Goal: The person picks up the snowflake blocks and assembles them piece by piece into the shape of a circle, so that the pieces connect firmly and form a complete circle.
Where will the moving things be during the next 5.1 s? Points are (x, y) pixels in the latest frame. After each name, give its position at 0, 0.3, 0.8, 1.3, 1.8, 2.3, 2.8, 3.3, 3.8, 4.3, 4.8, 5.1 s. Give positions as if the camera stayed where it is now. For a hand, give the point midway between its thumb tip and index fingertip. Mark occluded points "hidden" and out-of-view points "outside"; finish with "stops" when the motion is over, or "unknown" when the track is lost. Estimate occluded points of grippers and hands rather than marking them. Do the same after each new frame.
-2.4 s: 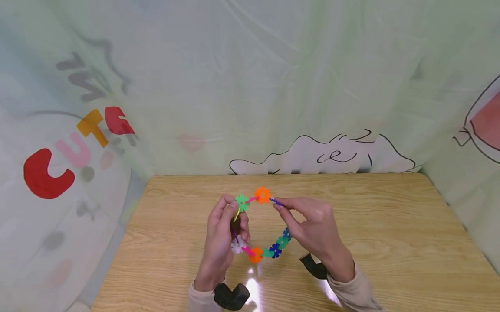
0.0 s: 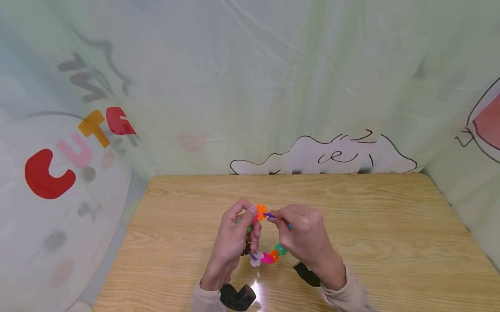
multicolored snowflake block ring: (267, 236) (268, 233) (262, 225) (262, 225) (264, 227) (266, 229) (267, 230) (266, 232) (265, 234) (264, 236) (260, 237) (261, 241)
dark blue snowflake block: (270, 215) (269, 210) (254, 198) (258, 199) (264, 204) (266, 207) (268, 212) (269, 214) (269, 218) (269, 223) (263, 225) (265, 229)
left hand: (268, 213) (267, 210) (250, 203) (253, 203) (259, 204) (261, 207) (263, 211) (263, 213) (265, 215) (265, 218) (257, 221) (258, 225)
right hand: (282, 216) (283, 210) (299, 198) (287, 204) (287, 207) (289, 211) (294, 217) (294, 218) (294, 222) (292, 226) (292, 228) (292, 230)

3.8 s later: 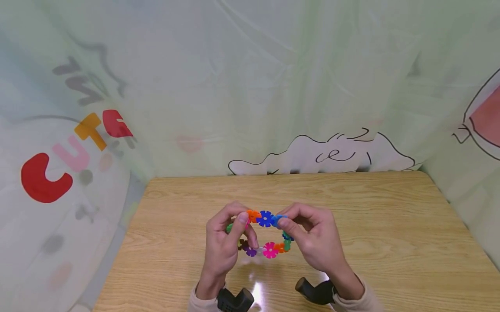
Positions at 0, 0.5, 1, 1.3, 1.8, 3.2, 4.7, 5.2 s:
multicolored snowflake block ring: (262, 234) (260, 236) (256, 238) (257, 241) (257, 241) (258, 239) (269, 209) (272, 204)
dark blue snowflake block: (266, 218) (265, 223) (259, 226) (261, 229) (263, 229) (264, 228) (280, 186) (288, 185)
left hand: (262, 215) (261, 218) (253, 221) (254, 225) (255, 226) (259, 225) (238, 196) (258, 205)
right hand: (290, 222) (289, 226) (288, 228) (288, 230) (293, 232) (292, 234) (304, 193) (308, 188)

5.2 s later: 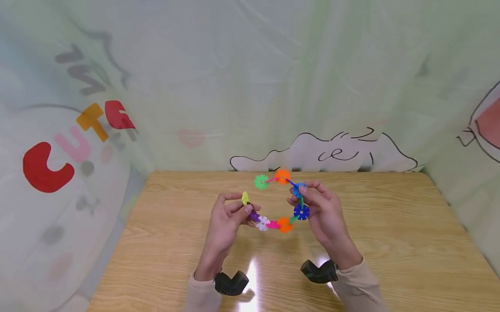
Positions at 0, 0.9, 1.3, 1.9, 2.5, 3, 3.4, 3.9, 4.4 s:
multicolored snowflake block ring: (274, 202) (281, 233) (283, 236) (281, 238) (280, 237) (274, 236) (267, 232) (279, 220) (281, 220)
dark blue snowflake block: (291, 183) (304, 209) (311, 224) (310, 232) hidden hidden hidden (299, 223) (298, 227)
left hand: (260, 202) (272, 219) (273, 224) (270, 223) (269, 220) (267, 214) (264, 208) (266, 205) (272, 213)
right hand: (312, 186) (294, 209) (296, 210) (292, 217) (294, 212) (290, 211) (285, 206) (302, 198) (306, 204)

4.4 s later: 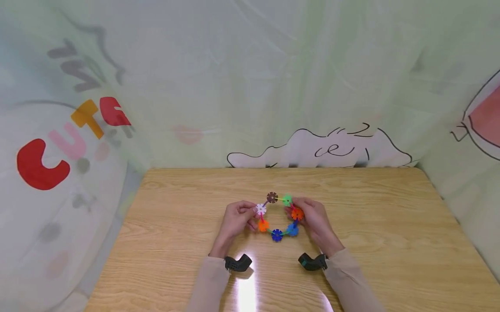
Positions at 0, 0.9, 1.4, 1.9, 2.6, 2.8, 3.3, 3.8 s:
dark blue snowflake block: (295, 223) (294, 236) (291, 235) (287, 235) (294, 220) (294, 220) (293, 210) (291, 212)
left hand: (269, 209) (272, 230) (272, 221) (271, 219) (267, 226) (265, 209) (270, 216) (271, 215)
right hand: (303, 200) (312, 214) (310, 216) (309, 217) (316, 199) (313, 218) (310, 217) (307, 220)

